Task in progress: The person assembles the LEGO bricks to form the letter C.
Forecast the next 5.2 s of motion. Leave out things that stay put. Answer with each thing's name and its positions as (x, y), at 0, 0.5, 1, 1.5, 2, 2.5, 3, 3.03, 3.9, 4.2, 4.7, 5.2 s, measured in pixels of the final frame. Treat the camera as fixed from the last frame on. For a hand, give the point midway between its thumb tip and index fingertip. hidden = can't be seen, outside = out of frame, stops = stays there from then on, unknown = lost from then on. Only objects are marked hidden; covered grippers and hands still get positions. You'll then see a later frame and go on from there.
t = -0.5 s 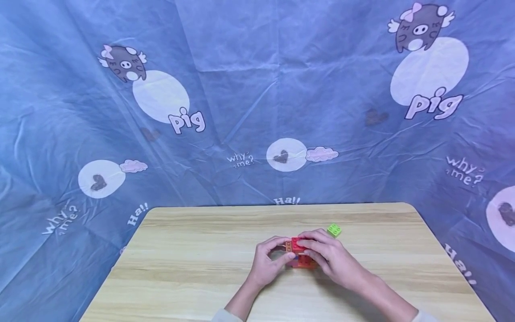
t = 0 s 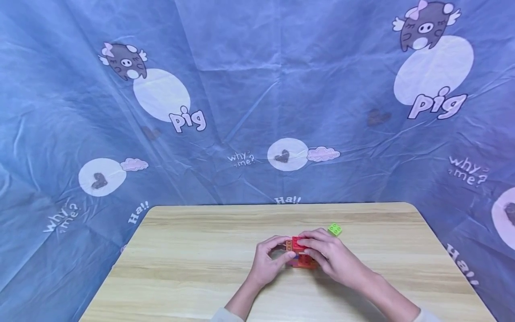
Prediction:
lime green square LEGO brick: (335, 229) (335, 229) (335, 229) (335, 229) (339, 233) (331, 238) (329, 248) (329, 248) (328, 255) stops
multicolored LEGO assembly with red top: (300, 253) (300, 253) (300, 252) (308, 258) stops
left hand: (299, 249) (299, 247) (302, 247) (306, 253) (306, 252) (304, 248) (311, 251) (311, 251) (315, 254) stops
right hand: (306, 250) (306, 252) (306, 251) (345, 226) (342, 232) (335, 239) (331, 252) stops

